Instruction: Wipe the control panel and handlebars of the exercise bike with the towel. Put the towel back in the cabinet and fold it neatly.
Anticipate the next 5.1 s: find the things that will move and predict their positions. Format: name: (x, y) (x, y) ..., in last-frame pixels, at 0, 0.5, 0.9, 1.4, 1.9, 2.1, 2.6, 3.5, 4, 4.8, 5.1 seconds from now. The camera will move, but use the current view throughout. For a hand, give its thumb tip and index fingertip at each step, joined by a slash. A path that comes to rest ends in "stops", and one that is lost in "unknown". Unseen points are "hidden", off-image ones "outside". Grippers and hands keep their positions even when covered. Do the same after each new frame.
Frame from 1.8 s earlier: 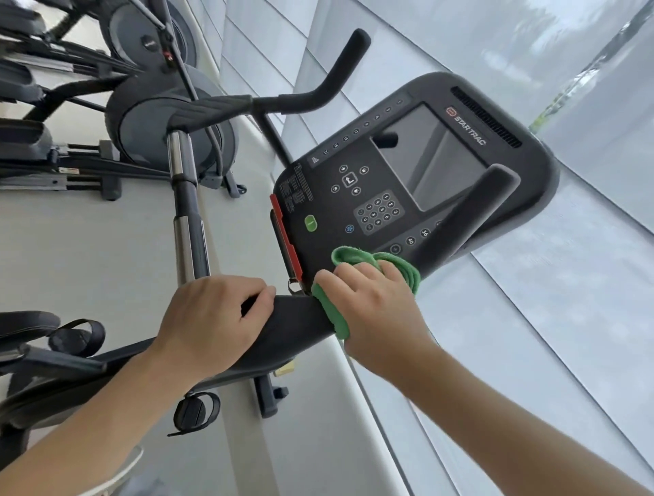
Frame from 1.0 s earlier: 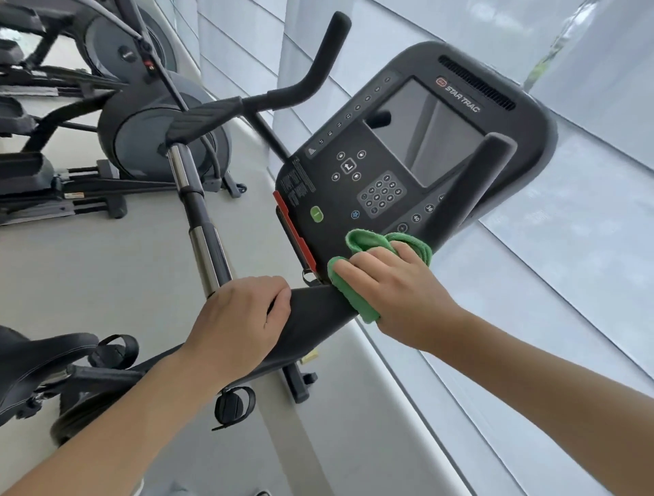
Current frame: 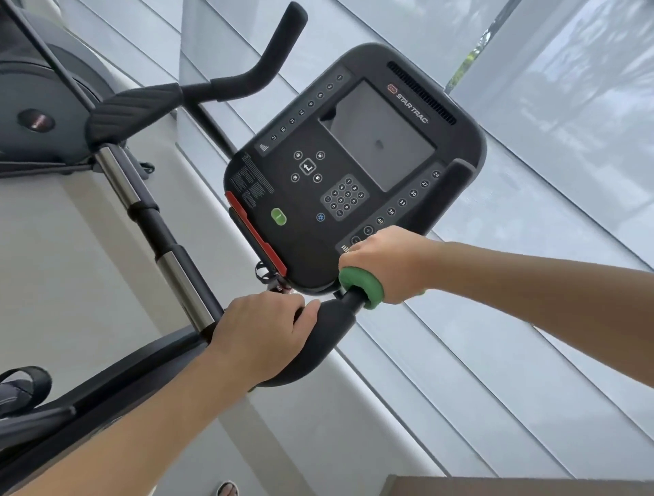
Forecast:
green towel: (363, 283) (353, 296) (361, 277) (307, 308) (261, 321) (249, 312) (251, 340) outside hidden hidden hidden
left hand: (311, 296)/(286, 321) (311, 295)/(289, 322) (292, 302)/(303, 303) (206, 285)/(214, 296) (111, 291)/(138, 262) (98, 313)/(128, 288) (108, 379)/(136, 359) outside unknown
right hand: (373, 292)/(360, 284) (366, 305)/(357, 292) (355, 303)/(335, 289) (227, 337)/(268, 306) (200, 321)/(218, 305) (165, 292)/(203, 277) (209, 386)/(201, 349) outside unknown

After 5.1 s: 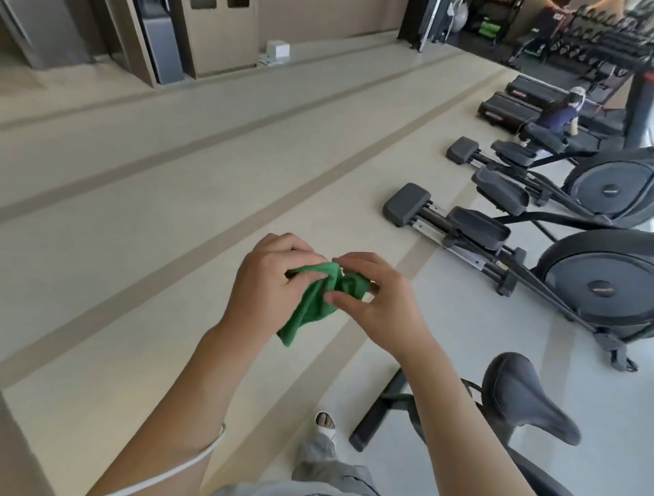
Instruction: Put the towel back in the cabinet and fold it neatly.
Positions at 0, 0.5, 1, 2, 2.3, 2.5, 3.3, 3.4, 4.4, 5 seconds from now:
green towel: (319, 294) (351, 223) (311, 183) (221, 107) (224, 96) (230, 80) (218, 57) (212, 53) (186, 18) (212, 1)
left hand: (318, 271)/(326, 263) (329, 202)/(336, 202) (299, 154)/(312, 151) (152, 87)/(154, 78) (163, 76)/(165, 68) (180, 63)/(182, 56) (191, 38)/(192, 33) (185, 36)/(185, 29) (154, 4)/outside outside
right hand: (331, 297)/(335, 269) (372, 212)/(371, 202) (316, 185)/(310, 162) (232, 97)/(226, 91) (231, 88)/(229, 83) (236, 76)/(234, 69) (227, 61)/(225, 53) (221, 55)/(219, 48) (191, 16)/(190, 10) outside

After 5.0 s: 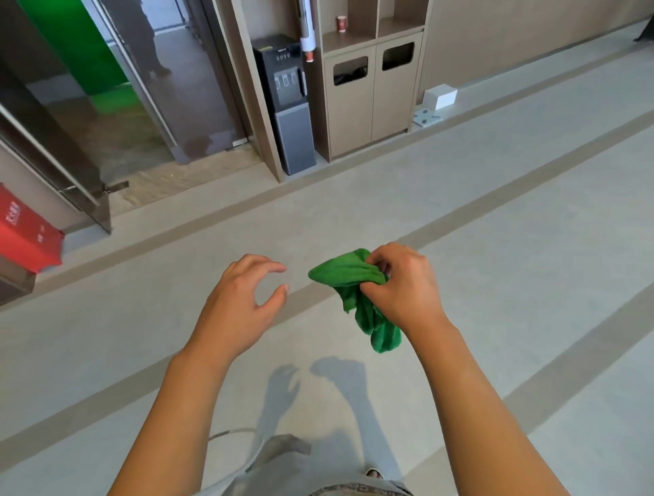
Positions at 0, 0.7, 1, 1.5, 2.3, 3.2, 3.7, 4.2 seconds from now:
green towel: (358, 290) (328, 187) (308, 158) (303, 127) (334, 80) (305, 51) (299, 44) (306, 23)
left hand: (282, 286)/(285, 273) (278, 171)/(281, 164) (261, 142)/(265, 137) (254, 121)/(256, 116) (302, 78)/(302, 74) (279, 41)/(281, 37) (275, 37)/(276, 33) (300, 25)/(299, 16)
right hand: (369, 282)/(368, 271) (338, 184)/(336, 174) (318, 154)/(318, 145) (311, 117)/(310, 112) (341, 73)/(338, 70) (310, 46)/(310, 43) (302, 38)/(301, 36) (309, 21)/(306, 19)

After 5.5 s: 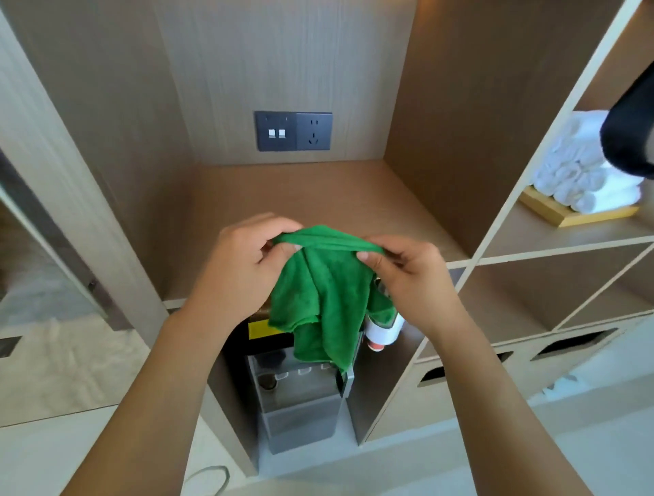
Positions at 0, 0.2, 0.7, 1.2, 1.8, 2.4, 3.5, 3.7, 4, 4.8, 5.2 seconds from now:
green towel: (325, 291) (323, 252) (329, 253) (330, 252) (328, 246) (333, 235) (321, 267) (319, 271) (322, 268) (325, 264) (320, 272)
left hand: (293, 244)/(305, 236) (290, 199)/(293, 197) (318, 216)/(319, 203) (303, 219)/(311, 214) (274, 193)/(281, 178) (316, 254)/(314, 250) (309, 234)/(296, 238) (314, 219)/(300, 210) (293, 219)/(293, 218) (298, 217)/(286, 231) (305, 220)/(302, 221)
right hand: (364, 253)/(356, 250) (359, 204)/(357, 210) (340, 203)/(343, 192) (355, 217)/(350, 212) (354, 183)/(354, 176) (359, 169)/(351, 167) (376, 230)/(346, 230) (335, 209)/(331, 202) (362, 188)/(354, 188) (359, 224)/(351, 221) (378, 176)/(365, 179)

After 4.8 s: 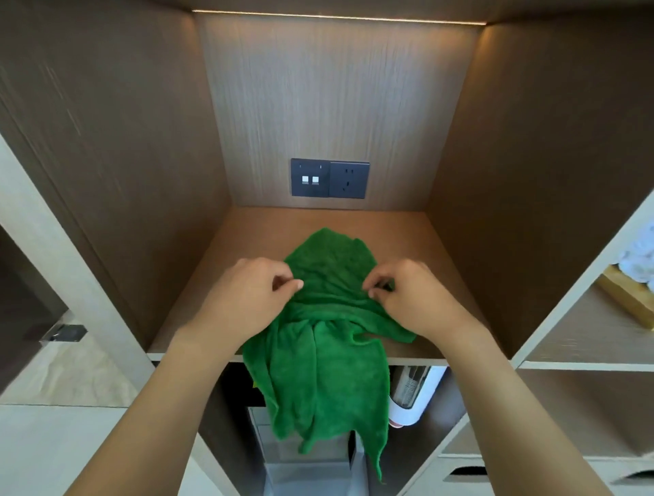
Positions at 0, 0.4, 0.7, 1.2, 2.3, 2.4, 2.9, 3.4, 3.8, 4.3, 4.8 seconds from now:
green towel: (325, 337) (322, 343) (322, 346) (331, 361) (339, 334) (339, 335) (338, 329) (324, 332) (320, 337) (351, 441) outside
left hand: (302, 281)/(287, 294) (313, 281)/(310, 281) (300, 288)/(288, 284) (295, 297)/(286, 275) (316, 250)/(303, 232) (314, 249)/(303, 231) (291, 318)/(295, 293) (271, 358)/(279, 324) (260, 354)/(275, 329) (247, 474)/(248, 448) outside
right hand: (374, 294)/(365, 289) (403, 242)/(389, 243) (341, 272)/(333, 245) (366, 300)/(363, 281) (366, 249)/(379, 232) (368, 249)/(376, 229) (379, 306)/(369, 283) (378, 367)/(376, 311) (397, 355)/(394, 319) (481, 441)/(460, 423) outside

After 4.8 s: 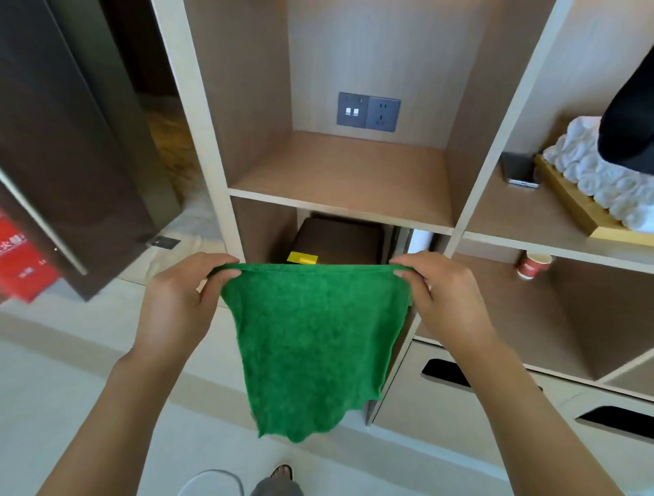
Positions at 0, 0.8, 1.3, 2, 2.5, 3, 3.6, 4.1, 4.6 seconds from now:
green towel: (315, 340) (331, 211) (334, 230) (327, 211) (335, 207) (338, 200) (354, 191) (358, 159) (359, 163)
left hand: (230, 271)/(231, 262) (271, 170)/(278, 166) (294, 162)/(305, 158) (326, 179)/(329, 167) (320, 177)/(326, 163) (326, 158)/(332, 148) (343, 173)/(345, 159) (347, 183)/(353, 181) (331, 197)/(341, 200)
right hand: (408, 269)/(392, 265) (410, 187)/(398, 183) (402, 174)/(396, 175) (328, 184)/(330, 175) (359, 186)/(369, 172) (363, 167)/(375, 155) (362, 174)/(367, 161) (353, 187)/(353, 180) (377, 202)/(365, 197)

